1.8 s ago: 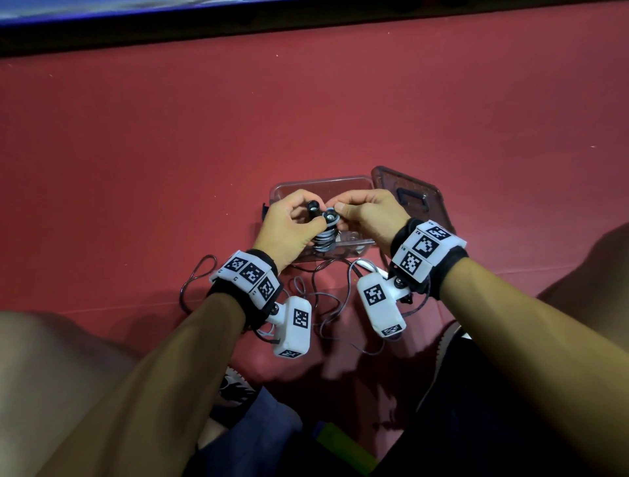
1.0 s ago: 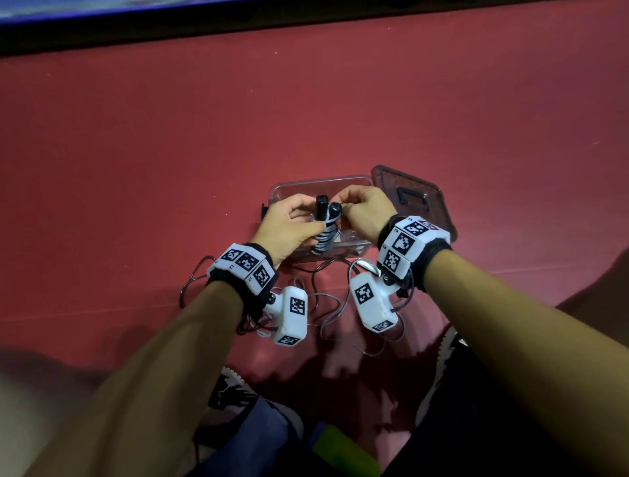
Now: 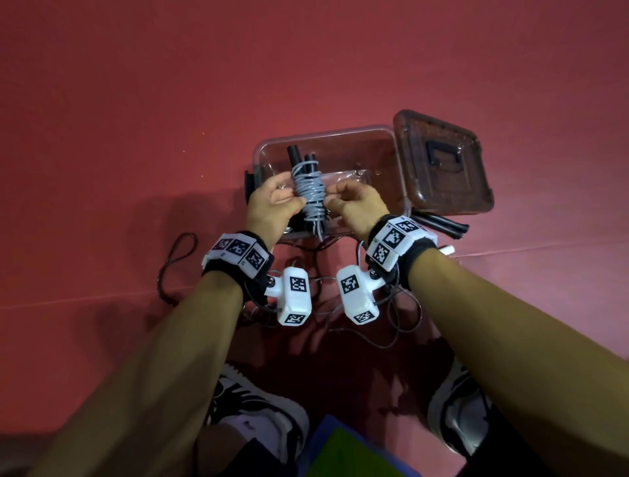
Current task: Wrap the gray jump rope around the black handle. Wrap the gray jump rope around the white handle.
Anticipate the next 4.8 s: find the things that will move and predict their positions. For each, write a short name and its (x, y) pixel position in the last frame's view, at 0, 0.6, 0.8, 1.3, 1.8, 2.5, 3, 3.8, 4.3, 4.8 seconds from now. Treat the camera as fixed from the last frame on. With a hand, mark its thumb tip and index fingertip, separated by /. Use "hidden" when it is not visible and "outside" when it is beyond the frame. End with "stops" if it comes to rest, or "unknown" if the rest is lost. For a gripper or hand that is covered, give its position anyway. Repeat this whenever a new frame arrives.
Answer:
gray jump rope with black handles: (310, 193) (338, 174) stops
gray jump rope with white handles: (332, 290) (332, 290) (332, 290) (332, 290) (408, 254) (409, 255) (409, 258) (393, 256) (361, 280) (349, 277)
left hand: (303, 202)/(296, 177) (304, 219)/(315, 200) (331, 241)/(342, 229) (362, 281)/(374, 274) (380, 288)/(385, 274) (389, 263)/(389, 274) (391, 264)/(385, 277) (360, 243)/(349, 262) (333, 249)/(316, 270) (324, 266)/(313, 284)
right hand: (325, 201)/(325, 194) (348, 222)/(342, 211) (383, 238)/(377, 232) (406, 276)/(401, 276) (400, 272)/(407, 260) (400, 273)/(398, 260) (402, 277)/(396, 263) (423, 258)/(409, 240) (380, 276)/(376, 268) (357, 290)/(357, 288)

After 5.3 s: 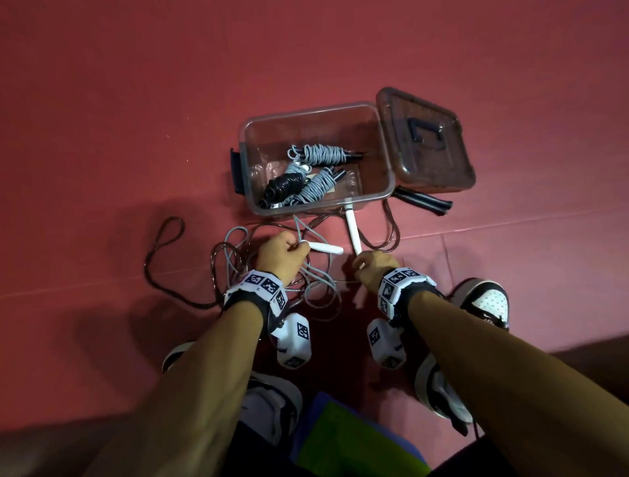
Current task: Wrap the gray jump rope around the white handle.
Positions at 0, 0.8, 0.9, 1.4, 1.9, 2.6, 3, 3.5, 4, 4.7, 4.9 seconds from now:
gray jump rope with white handles: (329, 249) (337, 248) (339, 248) (336, 244) (343, 205) (358, 210) (355, 225) (345, 233) (335, 232) (336, 202) (337, 197)
left hand: (306, 244)/(296, 255) (313, 245)/(302, 258) (315, 246)/(304, 258) (324, 236)/(311, 252) (334, 198)/(316, 220) (362, 161)/(333, 194) (328, 172)/(328, 205) (351, 218)/(359, 214) (352, 216)/(360, 228) (350, 180)/(360, 171) (346, 172)/(358, 165)
right hand: (358, 269)/(353, 266) (367, 272)/(358, 267) (363, 267)/(356, 265) (346, 254)/(338, 247) (345, 216)/(356, 208) (367, 191)/(362, 197) (369, 204)/(371, 220) (360, 199)/(367, 212) (346, 172)/(366, 188) (354, 176)/(361, 191) (355, 185)/(360, 200)

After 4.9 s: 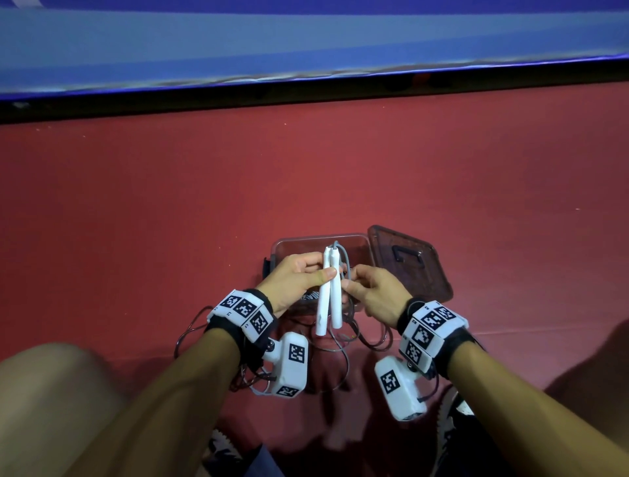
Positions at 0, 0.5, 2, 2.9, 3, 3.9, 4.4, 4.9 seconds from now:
gray jump rope with white handles: (331, 288) (325, 287) (328, 298) (313, 280) (311, 282) (327, 294) (318, 277) (313, 284)
left hand: (335, 271)/(343, 268) (331, 271)/(337, 265) (334, 307)/(342, 299) (321, 280)/(312, 269) (319, 281)/(310, 272) (325, 307)/(327, 295) (321, 280)/(322, 269) (314, 284)/(313, 279)
right hand: (343, 281)/(347, 292) (335, 295)/(339, 313) (338, 272)/(339, 277) (329, 292)/(336, 306) (326, 302)/(332, 309) (328, 275)/(331, 273) (332, 274)/(325, 287) (324, 307)/(337, 319)

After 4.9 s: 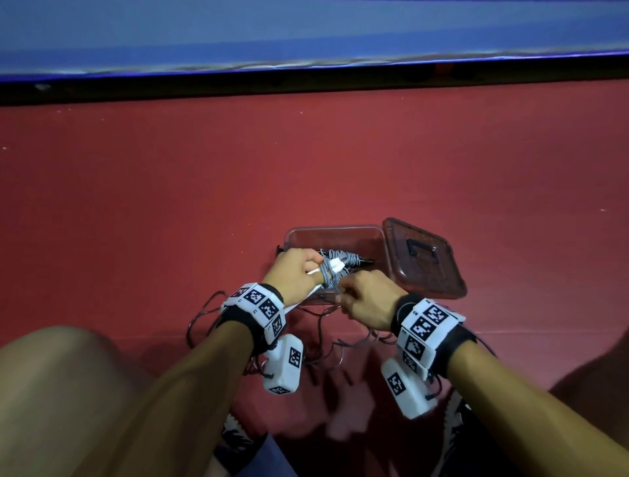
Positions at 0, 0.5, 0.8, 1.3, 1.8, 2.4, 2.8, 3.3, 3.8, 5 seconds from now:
gray jump rope with white handles: (328, 272) (326, 297) (337, 302) (338, 290) (336, 276) (334, 265) (335, 272) (336, 268) (334, 268) (334, 302)
left hand: (329, 272)/(328, 268) (330, 302)/(326, 303) (339, 306)/(336, 307) (337, 294)/(348, 285) (330, 282)/(337, 270) (327, 264)/(330, 255) (334, 277)/(341, 257) (331, 271)/(338, 263) (327, 273)/(336, 261) (319, 301)/(333, 294)
right hand: (338, 296)/(351, 308) (335, 293)/(336, 301) (329, 287)/(344, 284) (342, 271)/(350, 275) (355, 277)/(346, 270) (325, 269)/(325, 287) (340, 266)/(338, 284) (338, 262)/(338, 288) (340, 282)/(343, 306) (346, 290)/(334, 292)

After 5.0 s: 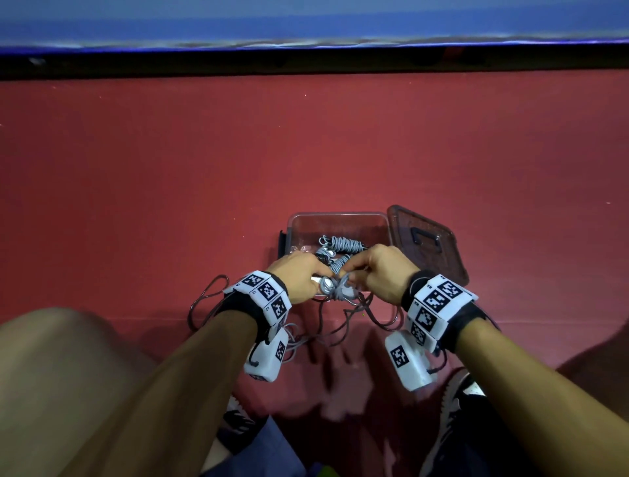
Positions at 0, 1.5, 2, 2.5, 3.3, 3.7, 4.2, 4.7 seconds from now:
gray jump rope with white handles: (338, 287) (337, 251) (327, 271) (328, 292) (331, 295) (331, 295) (343, 276) (339, 251)
left hand: (323, 286)/(337, 279) (332, 254)/(331, 240) (325, 272)/(330, 252) (323, 290)/(329, 282) (321, 294)/(340, 285) (320, 294)/(338, 279) (327, 287)/(345, 266) (329, 258)/(323, 242)
right hand: (350, 275)/(339, 277) (334, 278)/(336, 283) (326, 278)/(346, 297) (346, 292)/(333, 288) (355, 272)/(348, 278) (348, 273)/(347, 273) (347, 257)/(354, 270) (345, 279)/(337, 289)

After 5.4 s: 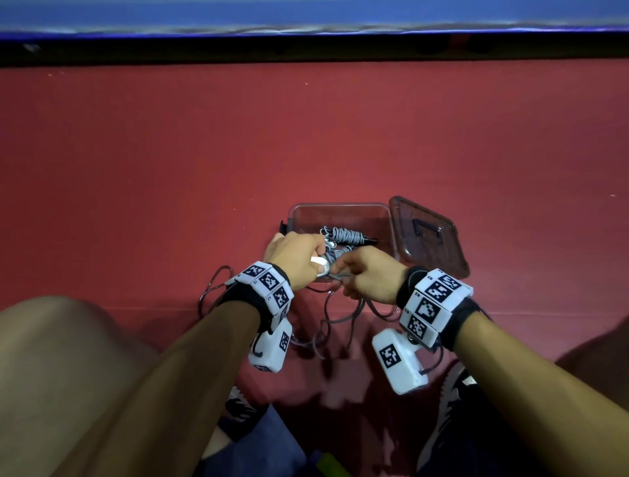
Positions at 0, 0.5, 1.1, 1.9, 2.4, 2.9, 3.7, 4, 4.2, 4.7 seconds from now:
gray jump rope with white handles: (326, 267) (334, 287) (337, 286) (342, 284) (343, 266) (337, 260) (337, 253) stops
left hand: (324, 262)/(322, 254) (325, 284)/(323, 275) (324, 288)/(331, 278) (326, 286)/(334, 274) (328, 261)/(329, 244) (355, 275)/(335, 254) (343, 265)/(344, 262) (337, 263)/(342, 255) (331, 259)/(340, 254) (330, 254)/(344, 243)
right hand: (348, 285)/(335, 284) (348, 285)/(340, 279) (340, 268)/(352, 275) (341, 264)/(350, 288) (354, 250)/(351, 262) (348, 252)/(349, 262) (358, 259)/(345, 264) (350, 253)/(342, 253) (346, 249)/(352, 252) (347, 243)/(353, 249)

